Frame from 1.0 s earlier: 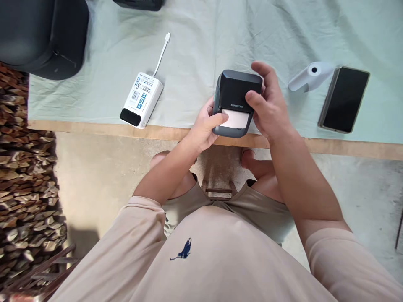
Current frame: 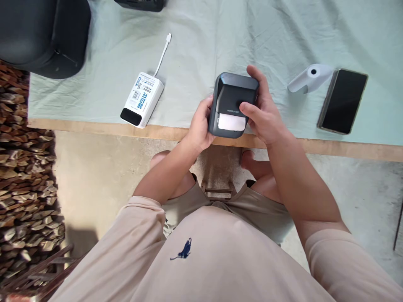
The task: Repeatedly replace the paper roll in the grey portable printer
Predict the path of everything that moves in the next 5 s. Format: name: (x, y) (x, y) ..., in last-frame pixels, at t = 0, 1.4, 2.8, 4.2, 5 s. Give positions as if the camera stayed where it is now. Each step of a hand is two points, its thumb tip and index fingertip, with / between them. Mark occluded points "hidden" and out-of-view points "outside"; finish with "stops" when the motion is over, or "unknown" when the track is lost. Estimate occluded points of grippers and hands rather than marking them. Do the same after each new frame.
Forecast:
white paper roll with wide black core: hidden (234, 96) (308, 69) (267, 92) (267, 92)
white paper roll with narrow core: (310, 78) hidden hidden (309, 78) (296, 55)
right hand: (236, 104)/(242, 68) (271, 61)/(267, 77) (304, 62)/(288, 58) (290, 96)/(320, 63) (273, 81)/(301, 53)

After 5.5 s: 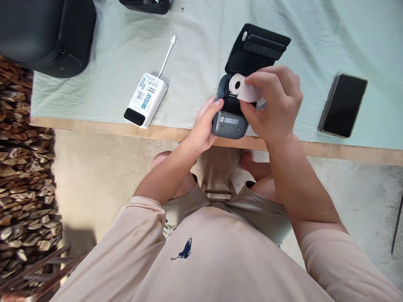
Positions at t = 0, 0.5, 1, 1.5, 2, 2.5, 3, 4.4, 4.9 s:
grey portable printer: (232, 107) (235, 110) (234, 107) (236, 106) (243, 109) (239, 102) (242, 104) (237, 106) (238, 105)
white paper roll with narrow core: (245, 88) (247, 95) (235, 99) (235, 103) (243, 111) hidden hidden hidden hidden
left hand: (226, 95)/(226, 102) (230, 97)/(232, 102) (223, 93)/(226, 103) (235, 103)/(227, 104) (237, 121)/(235, 106) (236, 113)/(228, 102) (238, 123)/(229, 99) (213, 96)/(223, 99) (203, 90)/(227, 91)
right hand: (243, 93)/(240, 85) (243, 98)/(241, 91) (232, 103)/(234, 109) (238, 109)/(237, 114) (293, 76)/(292, 43) (256, 109)/(248, 95) (245, 105)/(260, 66) (251, 110)/(248, 69) (242, 112)/(260, 69)

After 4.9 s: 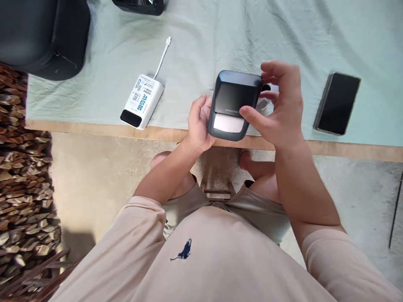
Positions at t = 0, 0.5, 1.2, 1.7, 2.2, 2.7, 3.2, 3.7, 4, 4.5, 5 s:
grey portable printer: (234, 105) (237, 102) (231, 102) (233, 106) (224, 101) stops
white paper roll with wide black core: (265, 95) (265, 95) (265, 95) (265, 95) (265, 95) (265, 95) (265, 95) (265, 95) (268, 91) (276, 84) (289, 64)
white paper roll with narrow core: hidden (237, 101) (238, 93) (240, 98) (329, 66) (305, 73) (301, 80) (310, 78) stops
left hand: (199, 90)/(223, 91) (208, 87)/(228, 92) (216, 93)/(224, 97) (222, 100)/(224, 99) (207, 93)/(217, 96) (211, 92)/(219, 97) (212, 91)/(219, 98) (211, 91)/(220, 98) (212, 92)/(220, 96) (207, 88)/(220, 94) (208, 86)/(220, 98)
right hand: (237, 112)/(254, 68) (269, 61)/(282, 94) (233, 95)/(239, 96) (235, 107)/(235, 96) (328, 63)/(313, 59) (288, 84)/(304, 68) (292, 98)/(304, 67) (249, 107)/(268, 78) (255, 101)/(265, 83) (266, 85)/(267, 69) (257, 82)/(272, 56)

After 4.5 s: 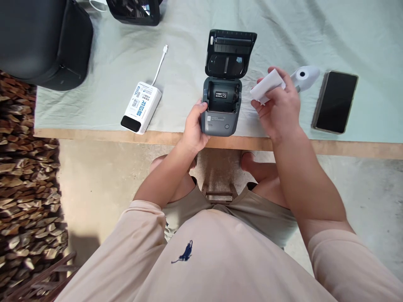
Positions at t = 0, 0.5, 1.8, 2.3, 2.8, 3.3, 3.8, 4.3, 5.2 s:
grey portable printer: (221, 106) (222, 106) (223, 107) (223, 106) (229, 109) (228, 103) stops
white paper roll with wide black core: (268, 86) (272, 68) (220, 101) (224, 104) (230, 111) (227, 108) hidden hidden hidden
left hand: (202, 93)/(215, 98) (203, 91)/(215, 101) (207, 92)/(215, 103) (220, 106)/(215, 103) (227, 122)/(219, 101) (225, 122)/(219, 102) (226, 120)/(219, 101) (214, 98)/(218, 100) (205, 86)/(218, 101)
right hand: (261, 86)/(262, 71) (251, 85)/(264, 58) (222, 102)/(220, 112) (244, 88)/(237, 98) unknown

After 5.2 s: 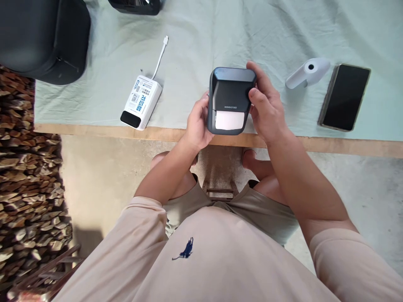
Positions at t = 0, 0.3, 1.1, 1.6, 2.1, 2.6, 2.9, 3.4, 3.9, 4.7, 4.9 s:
grey portable printer: (230, 101) (230, 101) (236, 105) (232, 104) (233, 109) (229, 102) (229, 102) (233, 109) (234, 107) stops
white paper roll with wide black core: hidden hidden (239, 100) (234, 100) (238, 104) (305, 60) (283, 72) (268, 82) (272, 83) stops
white paper roll with narrow core: (307, 73) (307, 73) (307, 73) (307, 73) (307, 73) (307, 73) (307, 73) (307, 73) (307, 73) (331, 46) (342, 35)
left hand: (207, 79)/(220, 96) (205, 84)/(219, 96) (217, 97)/(227, 99) (216, 94)/(227, 100) (221, 99)/(228, 99) (211, 91)/(223, 99) (208, 88)/(225, 99) (211, 95)/(227, 105) (212, 90)/(229, 104) (214, 99)/(225, 106) (215, 99)/(225, 106)
right hand: (247, 100)/(243, 67) (242, 105)/(241, 67) (301, 24)/(278, 64) (240, 102)/(241, 95) (245, 110)/(235, 95) (294, 62)/(300, 58) (262, 82)/(277, 74) (262, 97)/(267, 75) (302, 90)/(334, 46) (318, 67)/(345, 27) (337, 51)/(342, 32)

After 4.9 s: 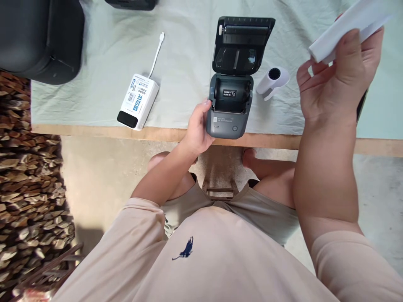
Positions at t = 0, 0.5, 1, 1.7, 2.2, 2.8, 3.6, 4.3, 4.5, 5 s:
white paper roll with narrow core: (345, 29) (241, 90) (234, 97) (225, 100) (227, 90) (224, 102) (232, 107) hidden hidden hidden
left hand: (212, 98)/(223, 105) (215, 97)/(223, 100) (217, 97)/(224, 100) (218, 95)/(218, 104) (222, 103)/(221, 102) (210, 91)/(221, 100) (231, 119)/(223, 101) (226, 118)/(217, 100) (229, 121)/(218, 97) (212, 93)/(224, 97)
right hand: (339, 47)/(345, 27) (244, 96)/(239, 92) (240, 97)/(233, 104) (225, 108)/(220, 117) (238, 100)/(239, 86) (232, 103)/(227, 111) (271, 61)/(272, 11) (228, 105)/(231, 93) (233, 94)/(236, 73) (229, 105)/(235, 73)

